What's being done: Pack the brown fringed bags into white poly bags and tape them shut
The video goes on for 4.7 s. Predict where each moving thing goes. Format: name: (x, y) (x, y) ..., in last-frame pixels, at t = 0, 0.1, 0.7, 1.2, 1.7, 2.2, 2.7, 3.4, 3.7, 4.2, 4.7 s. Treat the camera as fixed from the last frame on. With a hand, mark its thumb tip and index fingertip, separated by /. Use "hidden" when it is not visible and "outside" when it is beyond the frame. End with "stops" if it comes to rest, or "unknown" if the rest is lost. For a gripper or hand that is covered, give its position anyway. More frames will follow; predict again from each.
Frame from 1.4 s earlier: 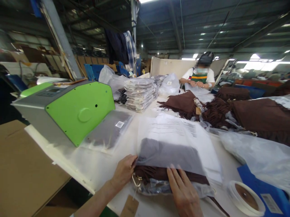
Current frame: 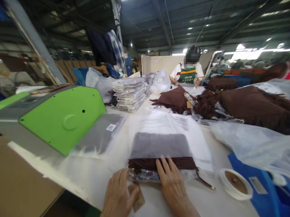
left hand: (135, 184)/(133, 171) (130, 186)/(126, 177) (125, 186)/(134, 182) (119, 183)/(121, 182) (118, 179)/(122, 176) (137, 199)/(142, 185) (141, 161)/(146, 160) (141, 152)/(144, 156) (141, 154)/(145, 157) (145, 156)/(144, 160) (147, 163)/(151, 158)
right hand: (164, 172)/(157, 161) (164, 174)/(156, 163) (144, 189)/(142, 194) (132, 198)/(129, 184) (132, 196)/(125, 197) (155, 168)/(149, 164) (158, 168)/(153, 163) (157, 166)/(153, 162) (155, 152)/(150, 149) (160, 186)/(154, 174) (165, 178)/(159, 178)

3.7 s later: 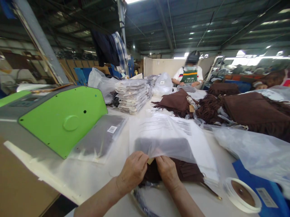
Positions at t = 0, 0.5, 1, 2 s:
white poly bag: (163, 139) (164, 142) (162, 141) (158, 144)
left hand: (145, 160)/(149, 163) (148, 162)/(147, 166) (151, 170)/(155, 165) (176, 179)/(182, 167)
right hand: (159, 158)/(154, 155) (165, 196)/(158, 182) (169, 187)/(163, 186) (199, 161)/(192, 162)

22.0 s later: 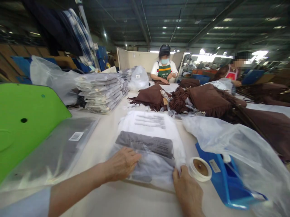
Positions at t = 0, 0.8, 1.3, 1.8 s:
brown fringed bag: (144, 154) (137, 156) (135, 153) (141, 154)
white poly bag: (144, 154) (136, 156) (134, 154) (141, 157)
strip of clear tape: hidden hidden (245, 199) (169, 166)
left hand: (136, 163)/(140, 160) (149, 156)/(141, 151) stops
right hand: (177, 169)/(179, 173) (248, 177)/(242, 183) (260, 215)/(248, 215) (170, 165)/(174, 174)

